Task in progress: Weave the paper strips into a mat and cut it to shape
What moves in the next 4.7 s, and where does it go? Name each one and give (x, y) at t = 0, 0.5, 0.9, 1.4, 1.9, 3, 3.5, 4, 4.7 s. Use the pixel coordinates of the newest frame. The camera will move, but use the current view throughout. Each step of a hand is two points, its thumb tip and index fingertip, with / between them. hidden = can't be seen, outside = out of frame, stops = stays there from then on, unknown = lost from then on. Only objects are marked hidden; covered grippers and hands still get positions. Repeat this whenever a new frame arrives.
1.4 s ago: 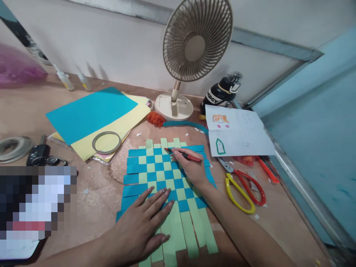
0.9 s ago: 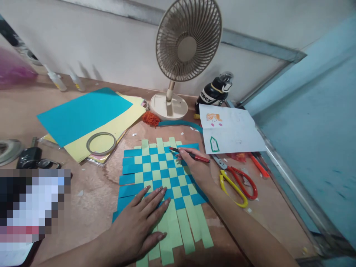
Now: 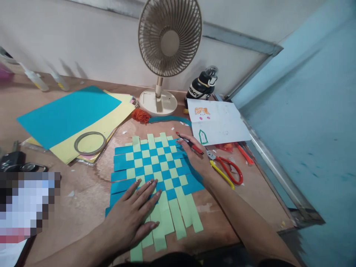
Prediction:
red pen: (190, 144) (197, 142) (199, 142) (199, 143) (197, 142) (193, 144) (188, 142) (186, 146) (178, 138)
left hand: (156, 223)/(163, 193) (154, 238)/(167, 206) outside/(177, 231) outside/(181, 239) outside/(179, 234) outside/(183, 245) (145, 261)/(174, 236) outside/(177, 233) (169, 171)/(161, 148)
right hand: (183, 141)/(179, 134) (189, 137)/(184, 135) (190, 138)/(187, 136) (190, 138)/(186, 138) (188, 138)/(185, 137) (185, 141)/(181, 133) (182, 142)/(181, 131) (180, 146)/(179, 134) (168, 136)/(168, 139)

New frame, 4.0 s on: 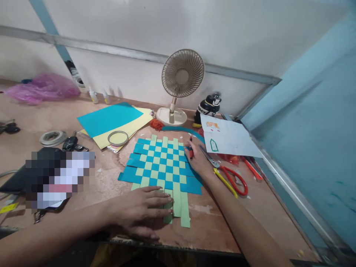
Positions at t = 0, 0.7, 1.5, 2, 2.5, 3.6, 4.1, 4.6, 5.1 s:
red pen: (190, 151) (184, 142) (181, 144) (181, 145) (182, 144) (185, 144) (181, 146) (187, 147) (189, 149)
left hand: (156, 240)/(175, 215) (174, 169)/(169, 151) stops
right hand: (185, 149)/(185, 140) (176, 139)/(175, 143) (174, 142)/(173, 145) (174, 142)/(172, 144) (175, 142)/(173, 144) (178, 142)/(176, 143) (173, 143)/(171, 144) (178, 144)/(177, 146) (181, 146)/(179, 147)

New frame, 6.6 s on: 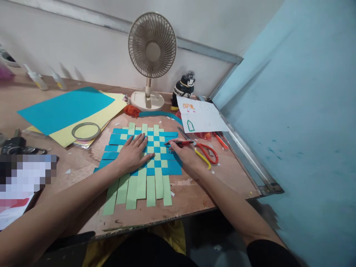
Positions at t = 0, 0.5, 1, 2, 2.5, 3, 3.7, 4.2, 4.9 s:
blue and green woven paper mat: (143, 155) (140, 157) (142, 165) (147, 161) (149, 163) (145, 162) stops
red pen: (179, 142) (177, 158) (176, 152) (172, 148) (176, 139) (152, 142) (152, 142) (154, 142) (164, 142)
left hand: (153, 154)/(147, 138) (153, 150)/(144, 135) (148, 173)/(143, 151) (153, 191)/(145, 161) (153, 171)/(144, 149) (153, 175)/(145, 152) stops
right hand: (170, 141)/(168, 143) (170, 160)/(165, 147) (170, 158)/(164, 144) (165, 156)/(161, 139) (169, 133)/(166, 135) (146, 140)/(143, 139) (147, 140)/(144, 139) (150, 140)/(147, 139) (160, 141)/(156, 140)

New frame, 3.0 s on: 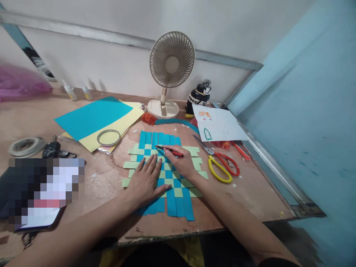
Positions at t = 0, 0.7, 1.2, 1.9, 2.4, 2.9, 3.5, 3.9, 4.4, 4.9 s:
red pen: (171, 151) (170, 151) (172, 151) (182, 152) (190, 155) (194, 161) (198, 148) (196, 147) stops
right hand: (165, 149)/(162, 148) (165, 149)/(162, 147) (168, 149)/(165, 147) (178, 150)/(174, 148) (186, 154)/(182, 152) (189, 159)/(185, 157) (191, 149)/(189, 142) (187, 150)/(188, 140) (185, 153)/(187, 142) (187, 149)/(187, 141)

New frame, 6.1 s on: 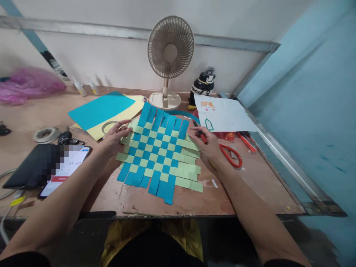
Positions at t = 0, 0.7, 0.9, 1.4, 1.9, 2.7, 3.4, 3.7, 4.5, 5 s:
blue and green woven paper mat: (157, 153) (158, 153) (157, 153) (148, 153) (145, 157) (149, 156) (155, 155) (158, 161) stops
red pen: (201, 134) (202, 137) (202, 138) (206, 127) (176, 148) (189, 140) (187, 139) (197, 135) (173, 148) (173, 147)
left hand: (132, 130)/(130, 121) (132, 129)/(131, 122) (132, 129)/(132, 123) (128, 134)/(132, 122) (122, 127)/(132, 134) (169, 168)/(164, 146) (159, 156)/(150, 137) (162, 157)/(153, 139) (116, 133)/(135, 127) (142, 152)/(147, 138)
right hand: (190, 136)/(191, 130) (192, 135)/(192, 129) (192, 135)/(192, 129) (198, 131)/(198, 123) (170, 156)/(167, 146) (182, 139)/(180, 135) (180, 142)/(178, 132) (193, 133)/(191, 132) (169, 155)/(166, 145) (170, 152)/(166, 143)

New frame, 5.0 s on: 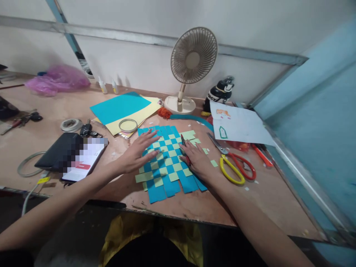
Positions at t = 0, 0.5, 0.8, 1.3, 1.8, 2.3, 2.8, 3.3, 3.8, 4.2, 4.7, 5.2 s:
red pen: (185, 151) (211, 142) (210, 139) (197, 136) (198, 140) (195, 141) (196, 141) (198, 142) (201, 145) (204, 149) stops
left hand: (158, 150)/(162, 138) (174, 177)/(177, 150) (165, 180)/(177, 154) (178, 178)/(178, 155) stops
right hand: (182, 155)/(178, 145) (208, 137)/(207, 141) (205, 134)/(202, 138) (187, 132)/(186, 139) (187, 136)/(186, 140) (185, 137)/(184, 141) (185, 137)/(184, 142) (187, 138)/(185, 143) (190, 141)/(189, 146) (192, 143)/(192, 149) (192, 145)/(191, 148) (192, 146)/(189, 148)

